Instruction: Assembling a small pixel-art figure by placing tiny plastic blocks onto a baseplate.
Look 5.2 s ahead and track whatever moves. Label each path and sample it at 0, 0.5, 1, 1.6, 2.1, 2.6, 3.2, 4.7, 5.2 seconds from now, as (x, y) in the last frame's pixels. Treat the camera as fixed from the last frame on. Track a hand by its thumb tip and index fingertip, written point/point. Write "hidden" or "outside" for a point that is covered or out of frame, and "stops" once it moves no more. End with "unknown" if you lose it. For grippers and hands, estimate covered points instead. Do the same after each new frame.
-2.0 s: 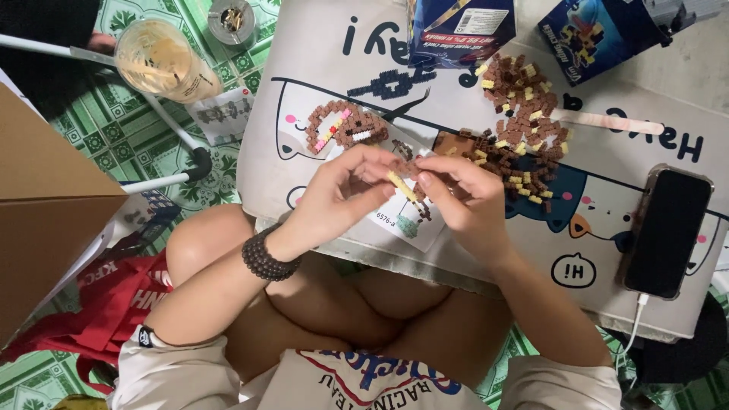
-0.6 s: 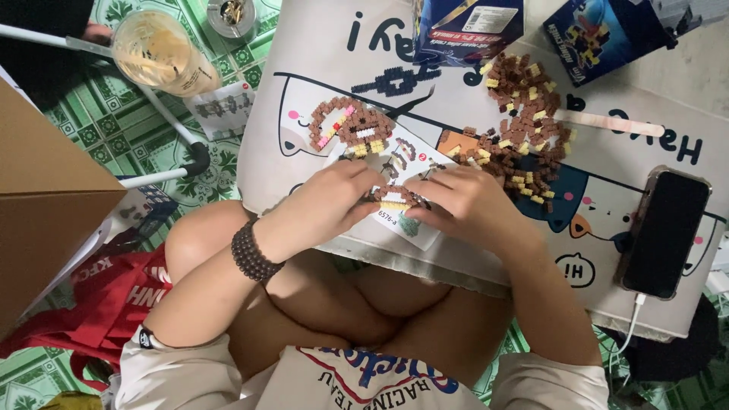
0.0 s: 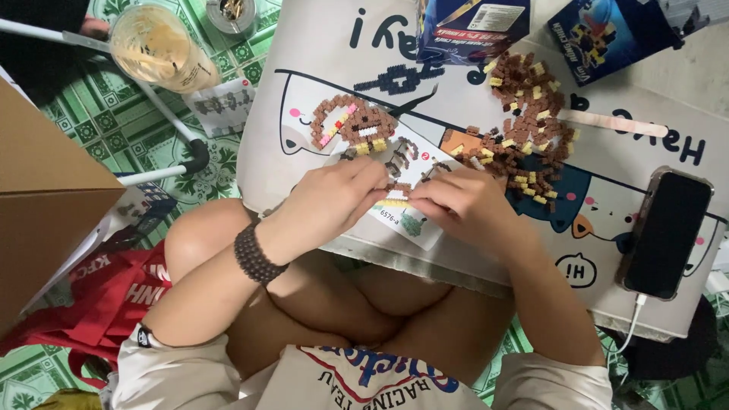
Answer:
brown and yellow block arch: (395, 195) (395, 192) (396, 191) (399, 192) (405, 188) (443, 125) (440, 118) stops
white instruction sheet 6576-a: (395, 183) (395, 183) (395, 183) (395, 183) (395, 183) (408, 198) (408, 193) (408, 185) (408, 194)
brown block figure with white stripe and yellow feet: (369, 128) (369, 128) (369, 128) (369, 128) (378, 123) (379, 140) stops
left hand: (383, 193)/(379, 189) (385, 192)/(371, 193) (395, 201)/(378, 193) (394, 196)/(382, 194) (369, 165)/(382, 126) (417, 228)/(421, 206) (407, 227)/(426, 207) (420, 225)/(426, 205) (406, 212)/(407, 197)
right hand: (412, 197)/(407, 195) (407, 200)/(411, 201) (409, 197)/(413, 197) (412, 197)/(407, 193) (409, 202)/(408, 178) (454, 148)/(466, 117) (487, 134)/(485, 135) (435, 175)/(437, 175) (421, 201)/(420, 201)

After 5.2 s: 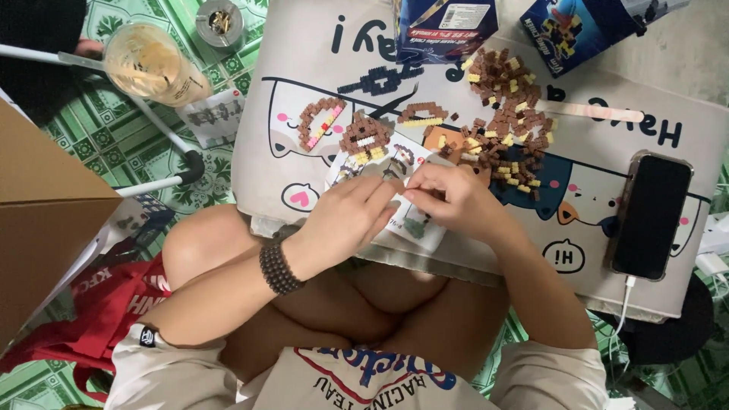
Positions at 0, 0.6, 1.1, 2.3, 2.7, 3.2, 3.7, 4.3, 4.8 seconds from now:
left hand: (394, 206)/(395, 191) (401, 193)/(401, 189) (396, 199)/(395, 197) (380, 193)/(382, 196) (383, 194)/(383, 197) (380, 194)/(379, 199) (380, 193)/(378, 200) (377, 193)/(377, 200) (376, 198)/(377, 201)
right hand: (409, 195)/(408, 195) (464, 120)/(468, 110) (457, 146)/(455, 139) (390, 195)/(388, 195) (395, 190)/(393, 194) (399, 190)/(397, 197) (399, 192)/(402, 201) (399, 191)/(402, 202) (399, 189)/(410, 200)

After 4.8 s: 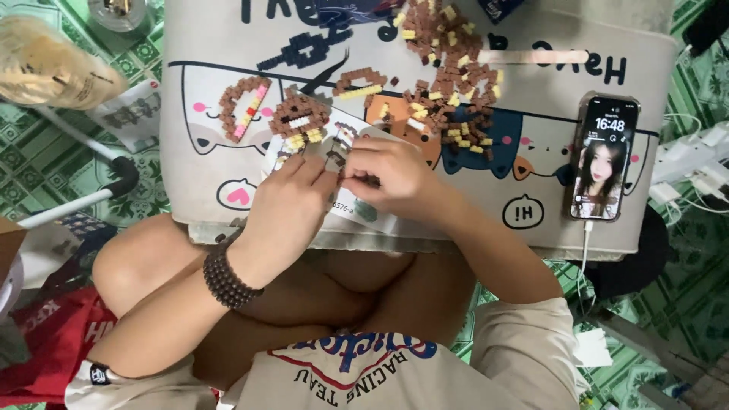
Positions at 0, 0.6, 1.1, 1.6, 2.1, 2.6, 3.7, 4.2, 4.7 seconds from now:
small brown block strip: (341, 179) hidden hidden (326, 184) (322, 181) (318, 178) (341, 178) stops
left hand: (325, 182)/(327, 185) (323, 184)/(325, 191) (328, 189)/(331, 192) (324, 194)/(329, 194) (312, 175)/(316, 176) (308, 178)/(313, 173) (330, 180)/(332, 178) stops
right hand: (347, 169)/(359, 180) (423, 89)/(409, 91) (415, 88)/(418, 93) (403, 86)/(400, 94) (356, 139)/(352, 140) (358, 160)/(354, 159) (346, 178)/(347, 180) (352, 172)/(349, 180) (348, 175)/(342, 183)

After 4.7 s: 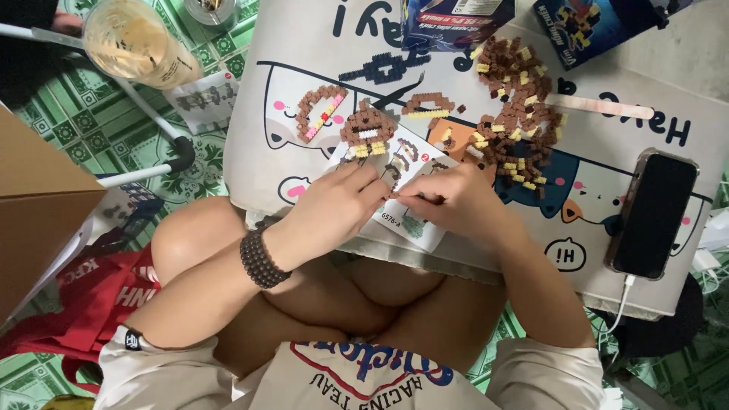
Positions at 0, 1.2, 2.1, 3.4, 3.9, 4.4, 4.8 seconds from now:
left hand: (383, 198)/(384, 194) (380, 195)/(380, 196) (378, 194)/(380, 203) (379, 194)/(379, 202) (379, 195)/(380, 205) (376, 220)/(377, 214) (383, 256)/(391, 197)
right hand: (404, 192)/(397, 198) (398, 197)/(397, 201) (397, 195)/(398, 201) (397, 195)/(402, 202) (398, 197)/(403, 204) (424, 181)/(421, 187) (467, 130)/(473, 135)

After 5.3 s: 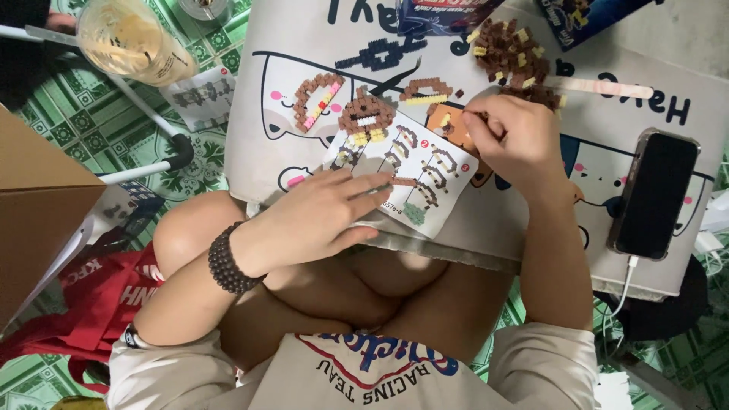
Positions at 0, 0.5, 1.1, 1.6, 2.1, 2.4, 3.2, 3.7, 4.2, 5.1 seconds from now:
small brown block strip: (403, 181) (403, 182) (403, 182) (403, 182) (410, 184) (413, 186) (392, 194) (395, 172) (400, 173) (393, 173)
left hand: (376, 232)/(390, 195) (380, 219)/(371, 210) (383, 209)/(369, 211) (405, 211)/(400, 212) (397, 196)/(398, 179) (397, 197)/(401, 188) (384, 192)/(383, 194) (374, 182)/(374, 186) (370, 174)/(370, 180) (369, 181)/(370, 178)
right hand: (469, 110)/(468, 118) (462, 137)/(447, 126) (461, 122)/(454, 126) (504, 95)/(497, 106) (493, 104)/(483, 99) (498, 104)/(489, 103) (386, 199)/(394, 197) (399, 175)/(396, 166) (405, 181)/(393, 169) (402, 174)/(399, 176)

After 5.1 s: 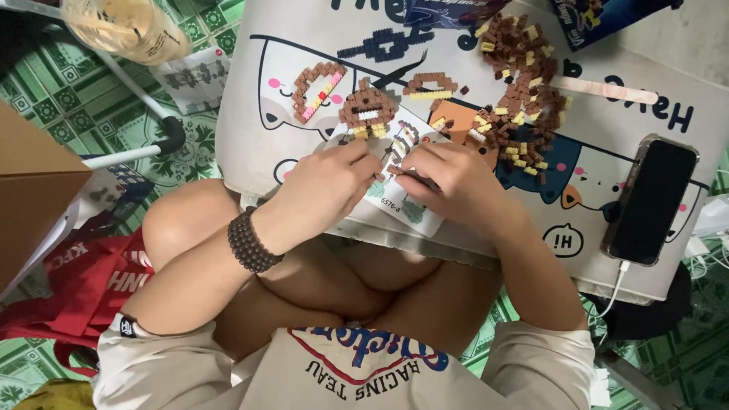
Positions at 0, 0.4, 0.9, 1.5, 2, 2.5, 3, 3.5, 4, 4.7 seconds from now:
left hand: (369, 177)/(370, 173) (374, 174)/(374, 174) (372, 173)/(375, 176) (374, 172)/(376, 178) (377, 169)/(371, 180) (376, 171)/(373, 181) (379, 172)/(373, 181) (376, 171)/(373, 185) (381, 192)/(378, 196) (388, 190)/(383, 181)
right hand: (403, 171)/(400, 173) (393, 170)/(395, 171) (392, 171)/(397, 176) (396, 175)/(397, 182) (399, 175)/(399, 184) (397, 177)/(401, 186) (395, 176)/(399, 185) (395, 178)/(406, 187) (400, 177)/(410, 184) (404, 176)/(408, 182)

